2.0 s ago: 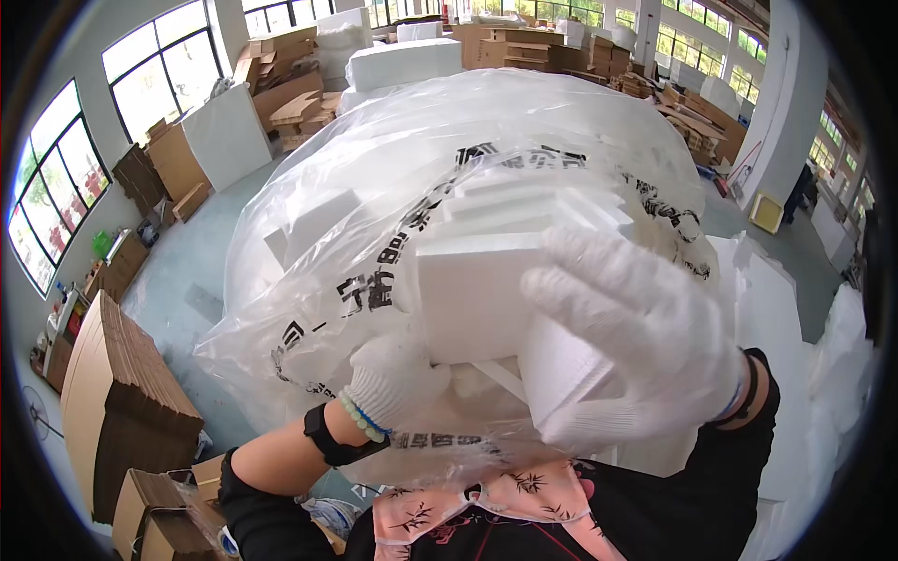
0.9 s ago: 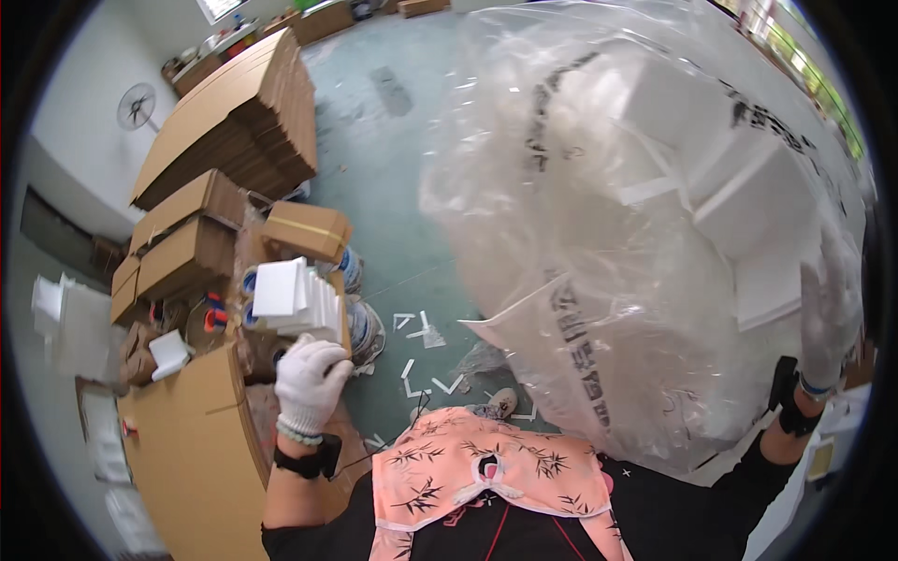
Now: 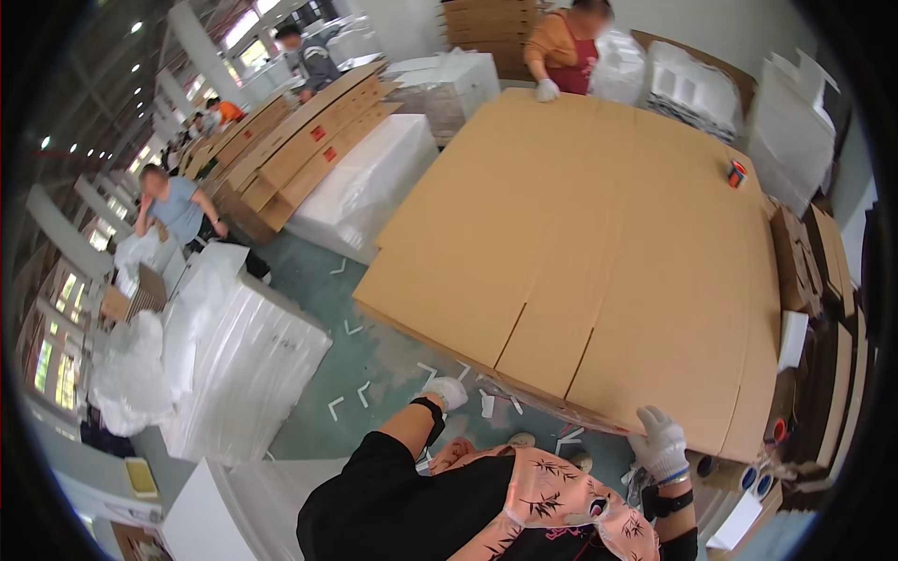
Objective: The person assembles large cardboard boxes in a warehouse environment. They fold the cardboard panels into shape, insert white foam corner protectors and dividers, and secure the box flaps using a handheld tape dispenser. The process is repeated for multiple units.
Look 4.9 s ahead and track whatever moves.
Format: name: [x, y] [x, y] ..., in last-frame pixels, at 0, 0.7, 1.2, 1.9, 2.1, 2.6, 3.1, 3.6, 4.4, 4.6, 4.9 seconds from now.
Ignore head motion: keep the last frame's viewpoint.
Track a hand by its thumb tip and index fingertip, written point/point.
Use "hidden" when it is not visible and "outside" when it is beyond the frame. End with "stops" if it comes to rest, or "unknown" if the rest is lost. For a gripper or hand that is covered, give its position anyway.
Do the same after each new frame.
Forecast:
large cardboard box: [589, 252] [589, 252] [589, 252] [585, 236] [590, 235] [582, 239] [577, 243] [592, 238] [565, 210] [588, 216] [596, 204]
left hand: [459, 399]/[453, 398] [443, 483]/[436, 485] [423, 427]/[420, 429] [423, 403]/[423, 400] [415, 341]/[414, 339] [412, 309]/[420, 307] [431, 324]/[437, 320] [416, 312]/[412, 303] [413, 299]/[410, 290] [437, 286]/[433, 275] [530, 300]/[519, 273]
right hand: [629, 436]/[639, 413] [540, 404]/[542, 363] [548, 397]/[541, 354] [568, 335]/[577, 335] [574, 327]/[583, 324] [580, 317]/[587, 311] [576, 318]/[591, 315] [570, 309]/[590, 305] [607, 319]/[616, 314] [627, 324]/[632, 321] [636, 325]/[636, 320]

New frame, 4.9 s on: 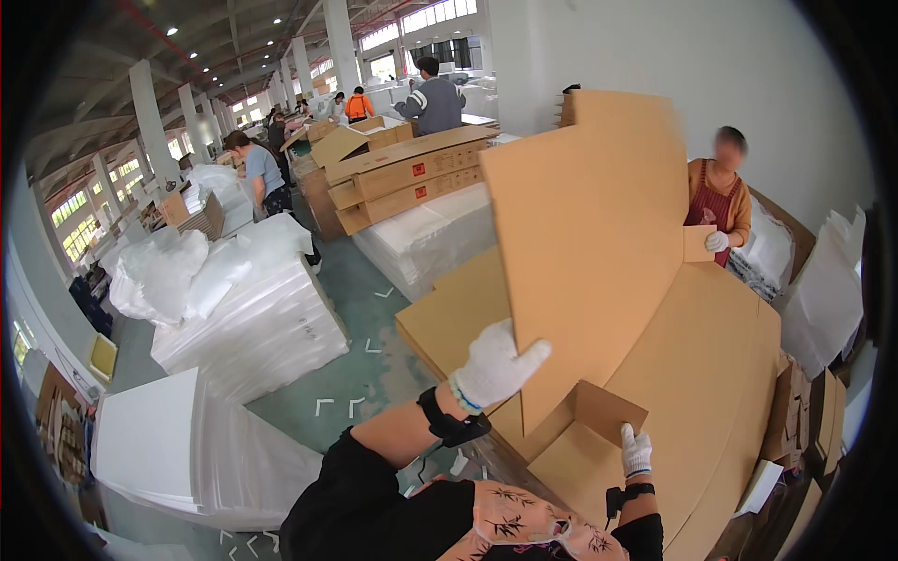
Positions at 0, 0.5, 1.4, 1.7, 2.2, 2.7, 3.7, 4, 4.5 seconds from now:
large cardboard box: [631, 323] [695, 408] [695, 426] [689, 417] [685, 419] [667, 412] [674, 400] [676, 399] [683, 406]
orange and blue tape dispenser: outside outside outside outside outside outside [743, 514] [729, 503] hidden
left hand: [545, 349]/[545, 330] [614, 498]/[645, 483] [607, 384]/[583, 392] [598, 379]/[584, 388] [592, 376]/[585, 388] [594, 369]/[597, 343] [606, 403]/[614, 368] [609, 404]/[617, 368] [614, 409]/[635, 379]
right hand: [622, 427]/[625, 426] [623, 427]/[630, 428] [697, 527]/[705, 538] [702, 530]/[711, 541] [705, 529]/[722, 512] [695, 482]/[707, 483] [748, 521]/[753, 507] [729, 493]/[725, 484] [642, 515]/[642, 509]

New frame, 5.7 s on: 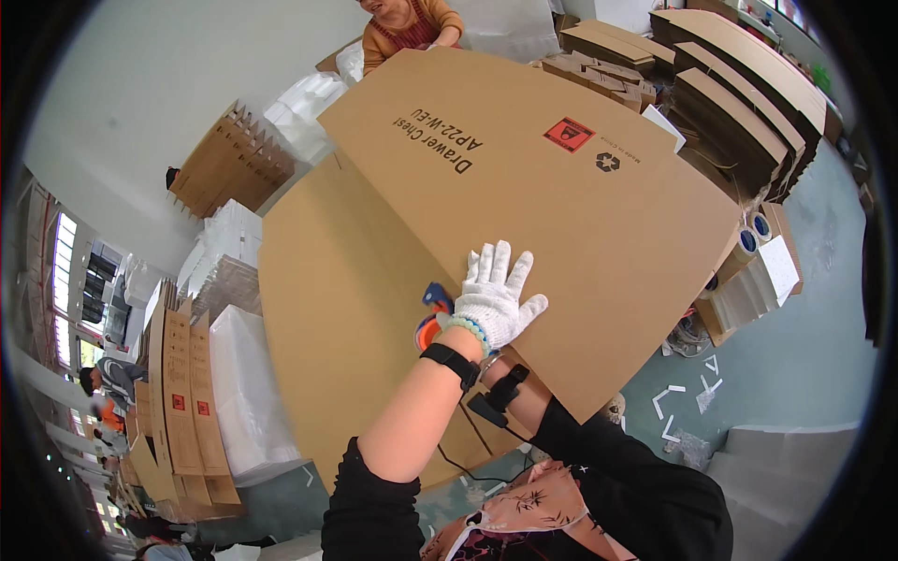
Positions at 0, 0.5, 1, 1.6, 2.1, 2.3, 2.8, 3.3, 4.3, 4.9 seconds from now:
large cardboard box: [519, 224] [528, 220] [514, 232] [497, 212] [445, 233] [458, 219] [493, 211] [498, 207] [529, 189] [486, 203]
orange and blue tape dispenser: [434, 320] [649, 413] [740, 226] [704, 188] [719, 180] stops
small cardboard corner insert: hidden hidden hidden hidden hidden hidden [693, 119] [676, 130] [693, 110] [645, 148]
left hand: [543, 300]/[524, 251] [540, 300]/[521, 252] [509, 306]/[473, 271] [607, 364]/[565, 345] [511, 437]/[482, 434] [408, 493]/[397, 479] [429, 479]/[436, 475] [422, 523]/[433, 521] [414, 505]/[421, 524] [461, 370]/[419, 375]
right hand: [454, 329]/[462, 316] [659, 442]/[655, 432] [741, 244]/[737, 241] [702, 172]/[708, 171] [612, 154]/[597, 145] [612, 159]/[595, 149] [645, 157]/[629, 159] [689, 141]/[689, 137] [702, 139]/[701, 135] [646, 156]/[634, 148]

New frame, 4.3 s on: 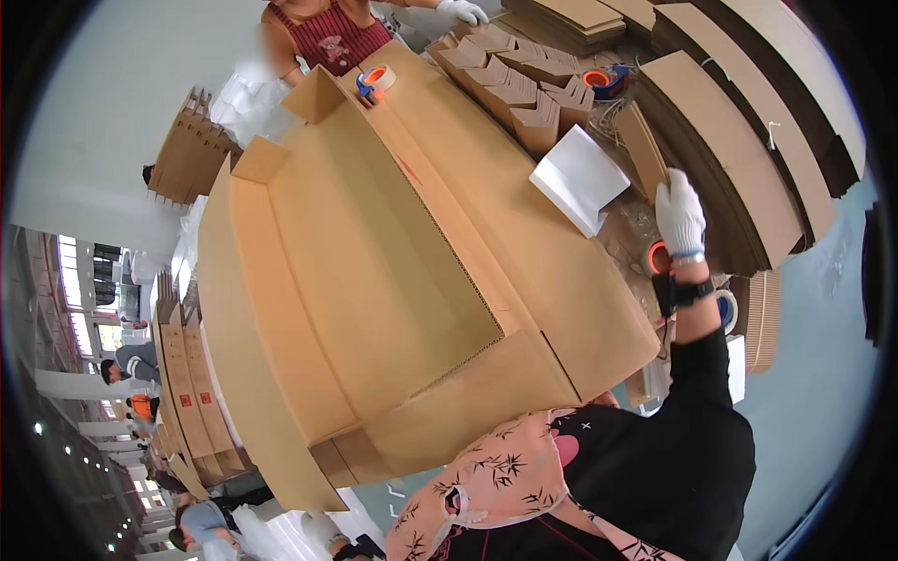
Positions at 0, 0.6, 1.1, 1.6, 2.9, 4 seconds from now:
large cardboard box: [365, 288] [324, 306] [299, 321] [299, 302] [366, 279] [348, 302]
small cardboard corner insert: [641, 147] [475, 282] [326, 394] [310, 438] hidden hidden
long cardboard strip: [730, 147] [730, 147] [730, 147] [730, 147] [730, 147] [719, 131]
left hand: [307, 516]/[316, 525] [318, 445]/[297, 440] [316, 438]/[300, 422] [315, 421]/[317, 420] [318, 433]/[307, 409] [331, 449]/[320, 437]
right hand: [651, 185]/[654, 175] [537, 223]/[527, 203] [338, 335]/[341, 333] [318, 403]/[339, 384] [434, 347]/[476, 335] [760, 233]/[760, 220]

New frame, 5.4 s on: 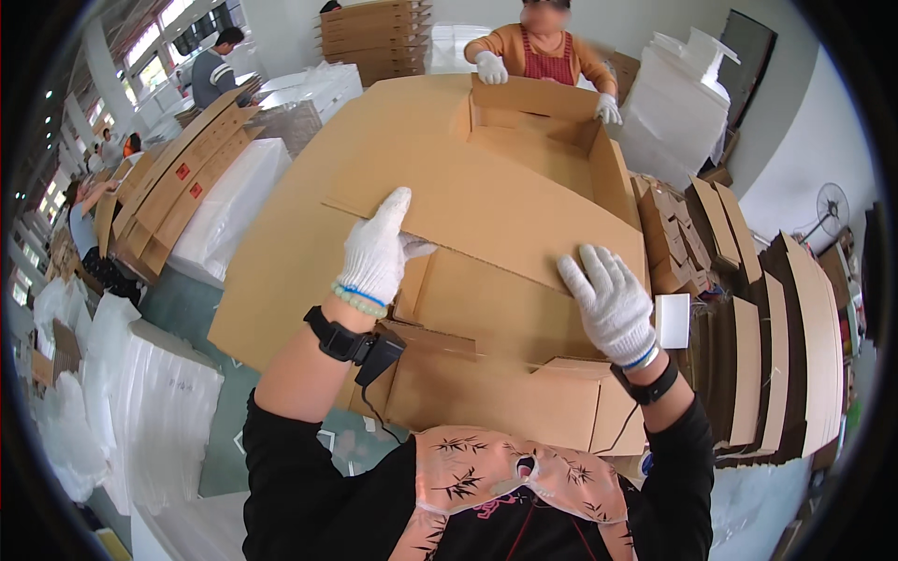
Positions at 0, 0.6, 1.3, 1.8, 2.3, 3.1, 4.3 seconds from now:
large cardboard box: [484, 295] [520, 250] [511, 250] [485, 247] [455, 240] [499, 241] [534, 264]
long cardboard strip: [484, 210] [491, 338] [521, 342] stops
white foam corner protector: [672, 321] [672, 321] [664, 318] [673, 251] [463, 302] [416, 297] hidden
left hand: [409, 196]/[421, 197] [385, 326]/[385, 306] [386, 344]/[380, 327] [412, 344]/[402, 329] [424, 342]/[417, 327] [387, 339]/[403, 315] [466, 519]/[489, 517]
right hand: [592, 291]/[569, 255] [561, 347]/[544, 330] [641, 345]/[654, 340] [704, 268]/[706, 251] [446, 263]/[455, 269] [471, 322]/[492, 290] unknown

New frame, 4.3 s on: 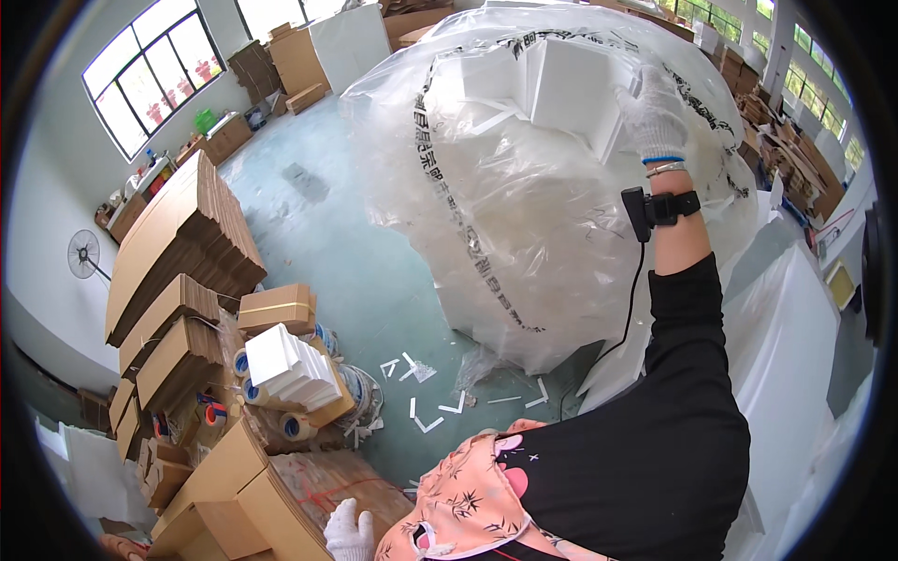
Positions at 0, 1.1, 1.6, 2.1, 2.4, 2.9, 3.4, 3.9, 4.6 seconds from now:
white foam corner protector: [578, 95] [218, 560] outside [206, 527] stops
flat white foam pad: [271, 353] [271, 353] [271, 353] [271, 353] [271, 353] [271, 353] [286, 350] [284, 348] [190, 546]
left hand: [367, 514]/[352, 500] outside outside outside outside outside outside outside outside
right hand: [620, 85]/[641, 71] [245, 541]/[216, 522] outside [218, 525]/[210, 529] [212, 494]/[194, 496] [292, 378]/[277, 354] [313, 365]/[300, 354] [309, 360]/[295, 346] [171, 507]/[155, 505]

